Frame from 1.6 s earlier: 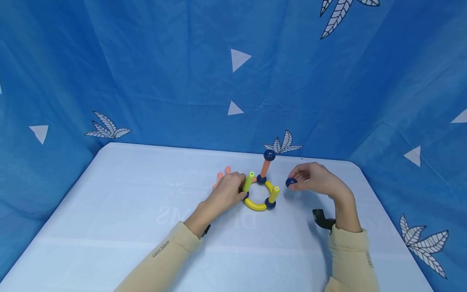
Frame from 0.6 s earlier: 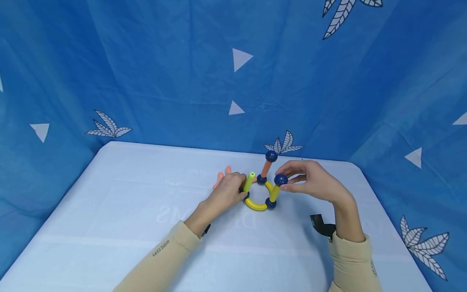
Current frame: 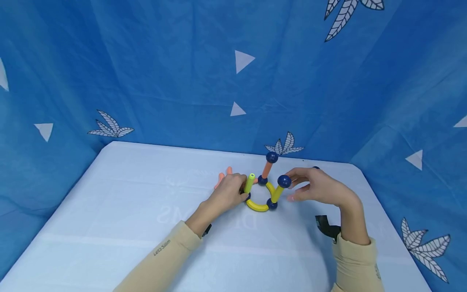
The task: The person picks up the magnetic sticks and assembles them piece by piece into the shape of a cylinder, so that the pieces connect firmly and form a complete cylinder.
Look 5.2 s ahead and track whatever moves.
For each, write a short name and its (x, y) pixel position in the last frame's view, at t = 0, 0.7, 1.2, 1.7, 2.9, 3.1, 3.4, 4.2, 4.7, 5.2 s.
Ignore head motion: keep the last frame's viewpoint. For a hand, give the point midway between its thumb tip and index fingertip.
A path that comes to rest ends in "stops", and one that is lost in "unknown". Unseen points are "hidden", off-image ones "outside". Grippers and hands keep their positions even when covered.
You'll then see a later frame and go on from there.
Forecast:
magnetic stick and ball structure: (262, 192) (268, 196) (268, 193) stops
dark blue magnetic ball: (284, 182) (292, 180) (292, 170) (291, 163) (285, 162) stops
pink curved magnetic stick: hidden hidden (229, 190) (229, 190) (260, 150) (264, 152) (270, 157) stops
left hand: (249, 195) (251, 205) (259, 210) unknown
right hand: (285, 190) (279, 202) (279, 192) (281, 184) (276, 183) (276, 183) (276, 183) (276, 183) (278, 184) (311, 168)

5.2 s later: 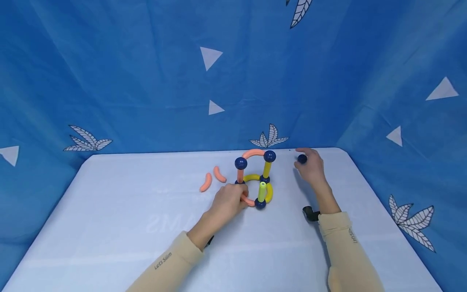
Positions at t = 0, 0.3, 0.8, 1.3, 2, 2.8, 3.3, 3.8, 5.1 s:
dark blue magnetic ball: (269, 157) (269, 157) (269, 157) (269, 157) (269, 158) (269, 166) stops
dark blue magnetic ball: (302, 159) (300, 164) (260, 174) (252, 177) (251, 178) (240, 166) stops
pink curved magnetic stick: (253, 152) (253, 152) (253, 152) (253, 152) (254, 150) (262, 150) stops
pink curved magnetic stick: (218, 174) (218, 174) (218, 174) (218, 174) (218, 174) (218, 174) (222, 179) (222, 179) (236, 151)
left hand: (248, 203) (243, 200) (242, 199) (244, 202) (247, 204) (234, 194) (220, 178) (220, 180) (240, 153)
right hand: (296, 158) (296, 165) (260, 175) (262, 167) (262, 181) (262, 188) (258, 189) stops

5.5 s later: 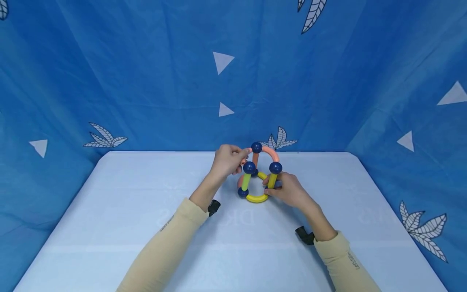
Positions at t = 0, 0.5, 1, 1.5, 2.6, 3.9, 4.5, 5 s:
dark blue magnetic ball: (276, 168) (276, 168) (276, 168) (276, 168) (266, 178) (256, 187) stops
dark blue magnetic ball: (250, 168) (251, 171) (248, 170) (243, 168) (236, 165) (244, 160) stops
pink curved magnetic stick: (271, 152) (271, 152) (271, 152) (271, 152) (272, 163) (274, 182) stops
pink curved magnetic stick: (245, 153) (246, 155) (246, 156) (244, 155) (245, 155) (260, 159) stops
pink curved magnetic stick: (212, 184) (212, 184) (212, 184) (212, 184) hidden (214, 177) (235, 176) (240, 176)
left hand: (249, 155) (251, 157) (252, 161) (247, 164) (239, 189) (213, 181) (234, 171) (239, 171)

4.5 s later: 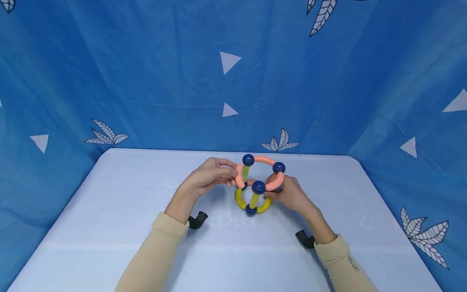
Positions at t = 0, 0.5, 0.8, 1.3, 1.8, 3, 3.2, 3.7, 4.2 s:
magnetic stick and ball structure: (257, 189) (256, 190) (257, 190) (256, 189) (255, 189) (255, 189) (255, 189) (248, 181) (239, 175)
dark blue magnetic ball: (258, 187) (258, 187) (258, 187) (258, 188) (258, 188) (256, 188) (257, 188) (252, 180) (241, 174)
dark blue magnetic ball: (248, 160) (248, 160) (248, 160) (248, 161) (247, 161) (246, 160) (244, 161) (233, 157) (227, 151)
pink curved magnetic stick: (277, 182) (277, 182) (277, 182) (276, 182) (275, 183) (274, 183) (274, 182) (266, 172) (256, 168)
pink curved magnetic stick: (265, 160) (265, 160) (265, 160) (264, 160) (262, 159) (262, 158) (260, 158) (248, 151) (242, 147)
pink curved magnetic stick: (239, 176) (245, 177) (244, 176) (243, 176) (243, 176) (242, 175) (240, 175) (235, 171) (225, 164)
left hand: (237, 171) (242, 172) (248, 179) (247, 171) (247, 169) (243, 184) (243, 185) (234, 179) (228, 172)
right hand: (264, 191) (263, 184) (263, 184) (276, 162) (272, 160) (265, 188) (262, 189) (253, 178) (249, 176)

